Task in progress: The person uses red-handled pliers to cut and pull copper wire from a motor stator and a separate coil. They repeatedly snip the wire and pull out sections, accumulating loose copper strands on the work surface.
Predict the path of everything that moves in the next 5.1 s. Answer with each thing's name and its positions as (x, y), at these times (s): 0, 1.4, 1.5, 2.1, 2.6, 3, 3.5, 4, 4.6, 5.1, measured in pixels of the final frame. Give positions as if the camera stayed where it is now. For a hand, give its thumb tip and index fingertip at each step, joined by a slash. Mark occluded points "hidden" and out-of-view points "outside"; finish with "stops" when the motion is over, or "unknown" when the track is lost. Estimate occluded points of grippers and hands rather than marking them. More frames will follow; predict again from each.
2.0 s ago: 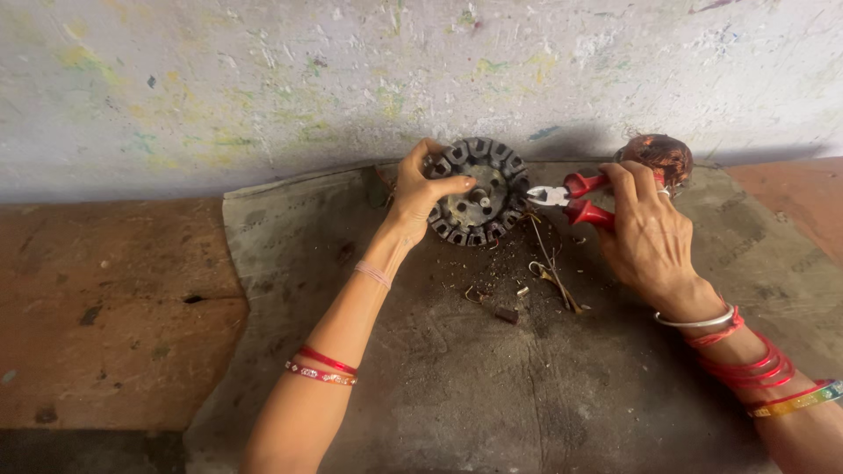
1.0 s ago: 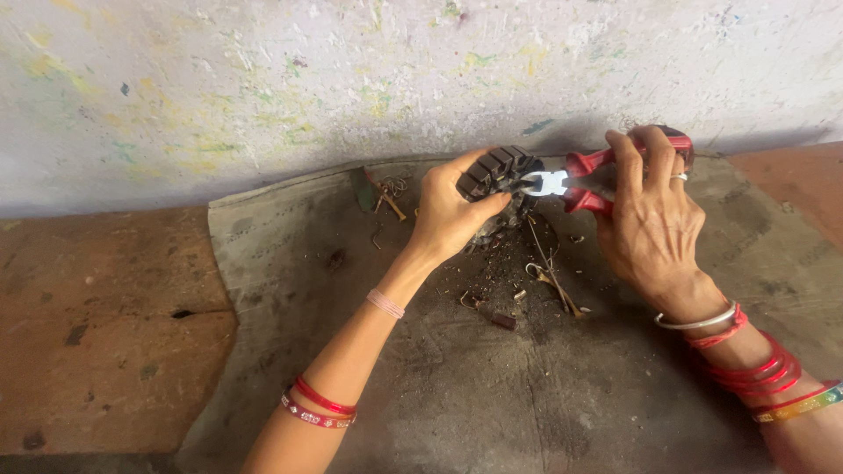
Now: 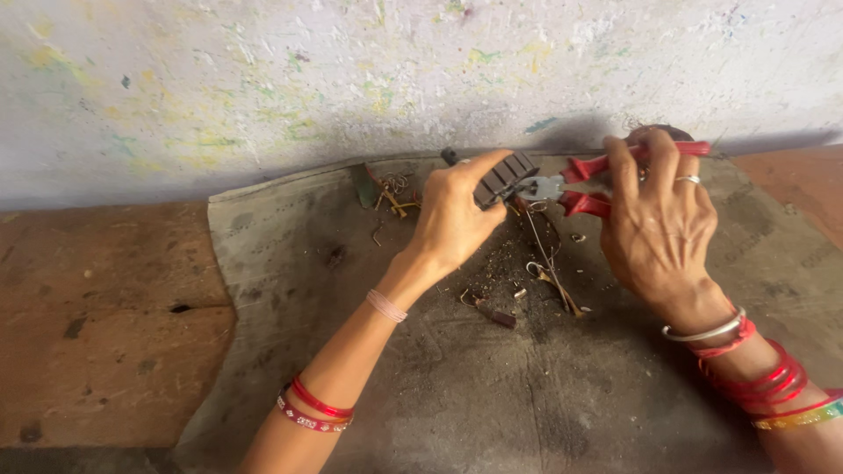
red-handled pliers: (580, 186) (576, 197) (576, 196) (583, 216) (576, 196) (588, 196) (586, 193) (581, 196) (582, 201) (577, 208)
left hand: (498, 201)/(513, 153) (493, 202)/(507, 155) (493, 201)/(508, 156) (495, 212)/(522, 171) (492, 201)/(505, 155) (484, 196)/(496, 155) (493, 202)/(508, 158) stops
right hand: (599, 186)/(617, 138) (590, 206)/(612, 179) (591, 206)/(606, 177) (587, 238)/(593, 241) (582, 207)/(609, 177) (602, 204)/(620, 184) (605, 216)/(617, 156) (601, 218)/(613, 162) (613, 215)/(612, 175) (600, 224)/(616, 202)

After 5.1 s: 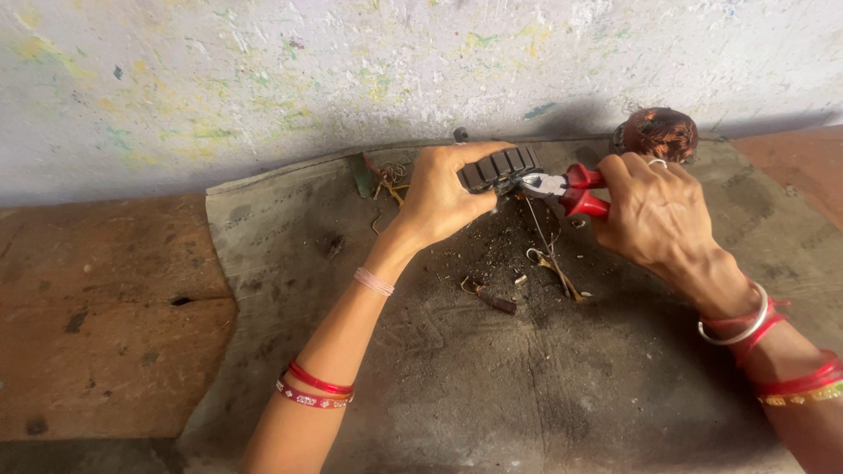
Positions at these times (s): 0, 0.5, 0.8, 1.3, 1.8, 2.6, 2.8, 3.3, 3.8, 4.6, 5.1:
gray slotted motor stator: (499, 171) (501, 174) (497, 170) (495, 172) (484, 169) (451, 190) (451, 187) (454, 179) (470, 172) (465, 170) (463, 177)
red-handled pliers: (576, 190) (586, 184) (586, 174) (573, 194) (569, 193) (542, 228) (539, 226) (537, 245) (540, 236) (525, 252) (527, 250)
left hand: (488, 194)/(509, 144) (492, 197)/(515, 152) (488, 191)/(507, 141) (491, 188)/(500, 132) (464, 200)/(455, 168) (440, 168)/(400, 143) (423, 199)/(375, 196) (438, 136)/(420, 144) (457, 170)/(419, 199) (461, 144)/(452, 133) (445, 135)/(445, 129)
right hand: (599, 205)/(614, 182) (594, 166)/(617, 156) (604, 161)/(629, 146) (585, 200)/(598, 187) (576, 211)/(594, 202) (545, 249)/(534, 260) (544, 244)/(534, 258) (553, 267)/(523, 265) (567, 264)/(527, 259) (544, 265)/(507, 268) (541, 265)/(513, 262)

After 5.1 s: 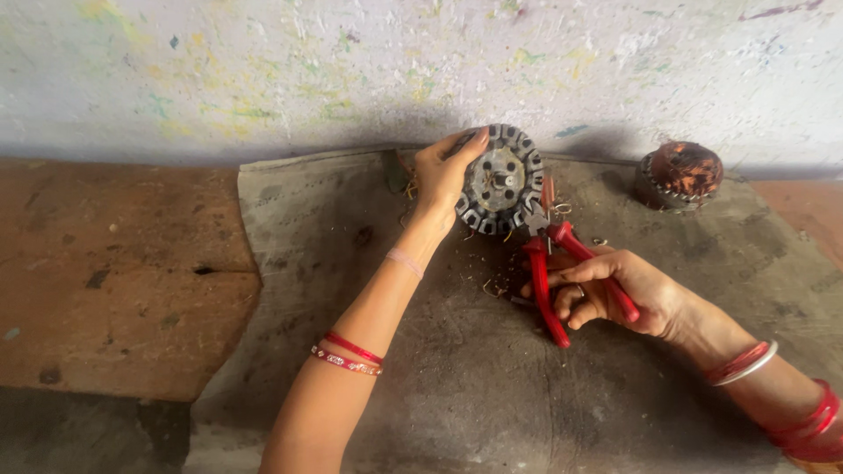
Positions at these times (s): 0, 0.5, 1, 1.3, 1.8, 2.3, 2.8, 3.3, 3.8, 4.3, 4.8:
red-handled pliers: (552, 253) (539, 260) (539, 260) (540, 261) (543, 258) (542, 256) (558, 228) (561, 222) (569, 239) (602, 221) (583, 220)
left hand: (486, 138)/(484, 133) (482, 136)/(482, 130) (484, 136)/(484, 131) (485, 137)/(484, 133) (486, 139)/(485, 135) (483, 136)/(483, 130) (469, 131)/(467, 130) (457, 130)/(455, 127) (477, 134)/(472, 131) (481, 132)/(472, 127) (482, 134)/(474, 118)
right hand: (566, 267)/(536, 264) (554, 277)/(533, 277) (550, 279)/(537, 284) (553, 280)/(540, 289) (566, 278)/(542, 282) (541, 297)/(549, 309) (572, 238)/(590, 199) (579, 235)/(586, 213) (596, 225)/(601, 217) (636, 205)/(646, 202) (632, 207)/(622, 185)

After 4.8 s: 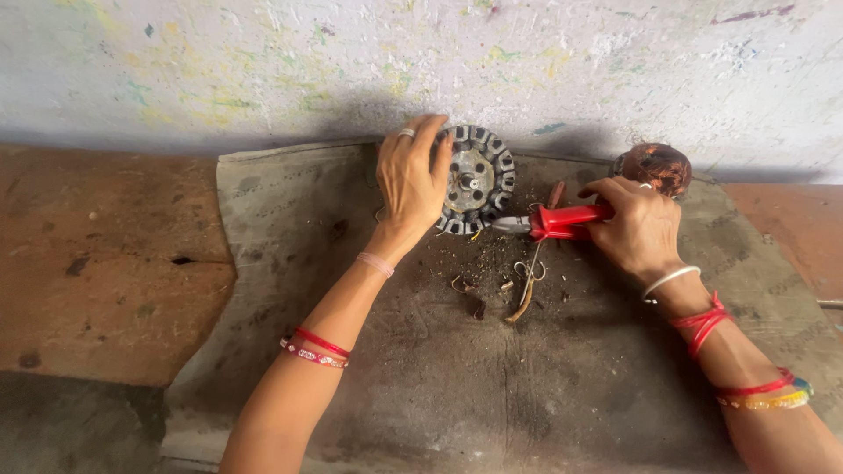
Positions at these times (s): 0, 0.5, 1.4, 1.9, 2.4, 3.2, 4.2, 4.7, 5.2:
gray slotted motor stator: (469, 179) (468, 174) (462, 171) (467, 174) (468, 176) (463, 172) (466, 142) (483, 154) (487, 154)
red-handled pliers: (547, 222) (545, 221) (532, 232) (544, 212) (550, 203) (537, 216) (505, 227) (506, 229) (510, 234)
left hand: (447, 134)/(441, 116) (454, 129)/(453, 135) (458, 136)/(454, 139) (468, 146)/(459, 146) (483, 154)/(443, 108) (465, 145)/(457, 136) (478, 144)/(464, 115) (497, 166)/(487, 133) (498, 169)/(489, 132)
right hand: (593, 212)/(585, 190) (542, 251)/(556, 189) (544, 250)/(546, 213) (550, 230)/(567, 192) (552, 215)/(563, 185) (549, 231)/(536, 239) (507, 233)/(517, 243) (507, 236)/(511, 249) (523, 263)/(528, 264)

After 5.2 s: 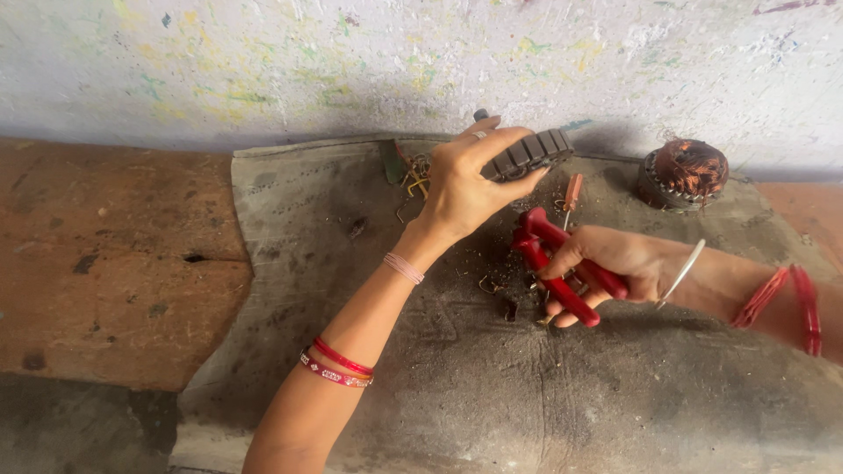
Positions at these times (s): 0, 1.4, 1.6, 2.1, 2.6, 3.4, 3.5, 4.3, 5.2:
gray slotted motor stator: (527, 155) (473, 135) (473, 137) (482, 137) (498, 141) (497, 130) (494, 135) (477, 170) (411, 177)
red-handled pliers: (541, 240) (537, 234) (532, 234) (529, 235) (531, 238) (528, 240) (530, 243) (537, 248) (643, 176)
left hand: (538, 171)/(529, 133) (475, 108)/(465, 90) (477, 111)/(467, 93) (492, 123)/(484, 102) (509, 132)/(497, 108) (503, 127)/(494, 104) (493, 123)/(484, 103) (472, 139)/(464, 135) (459, 115)/(449, 127)
right hand: (558, 270)/(559, 271) (534, 239)/(541, 257) (528, 247)/(537, 274) (524, 252)/(537, 274) (512, 270)/(529, 263) (500, 287)/(530, 270) (503, 288)/(531, 277) (540, 254)/(537, 257) (627, 184)/(619, 181)

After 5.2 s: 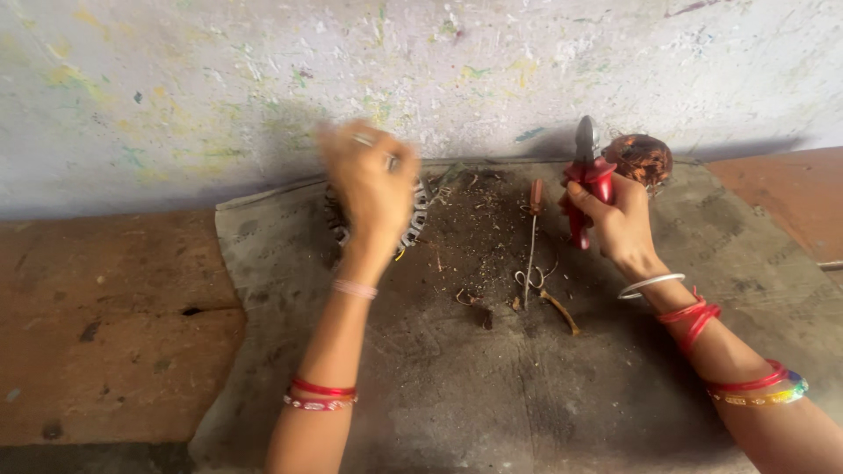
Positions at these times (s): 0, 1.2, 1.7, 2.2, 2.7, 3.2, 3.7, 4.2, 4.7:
red-handled pliers: (589, 175) (781, 144) (685, 156) (570, 171) (570, 185) (595, 168) (585, 164) (552, 181) (565, 212)
copper wire coil: (639, 163) (659, 165) (537, 168) (504, 203) (502, 208) (499, 205) (500, 207) (499, 196) (499, 195)
left hand: (410, 144)/(403, 156) (666, 215)/(664, 119) (555, 214)/(538, 136) (492, 181)/(484, 183) (492, 193)/(488, 197) (488, 185)/(480, 190) (487, 201)/(483, 199) (491, 188)/(491, 191) (499, 198)/(493, 193)
right hand: (575, 185)/(569, 182) (750, 138)/(767, 119) (663, 154)/(655, 145) (564, 186)/(575, 200) (577, 188)/(568, 190) (589, 196)/(585, 177) (579, 203)/(596, 196) (554, 222)/(534, 195) (588, 239)/(577, 234)

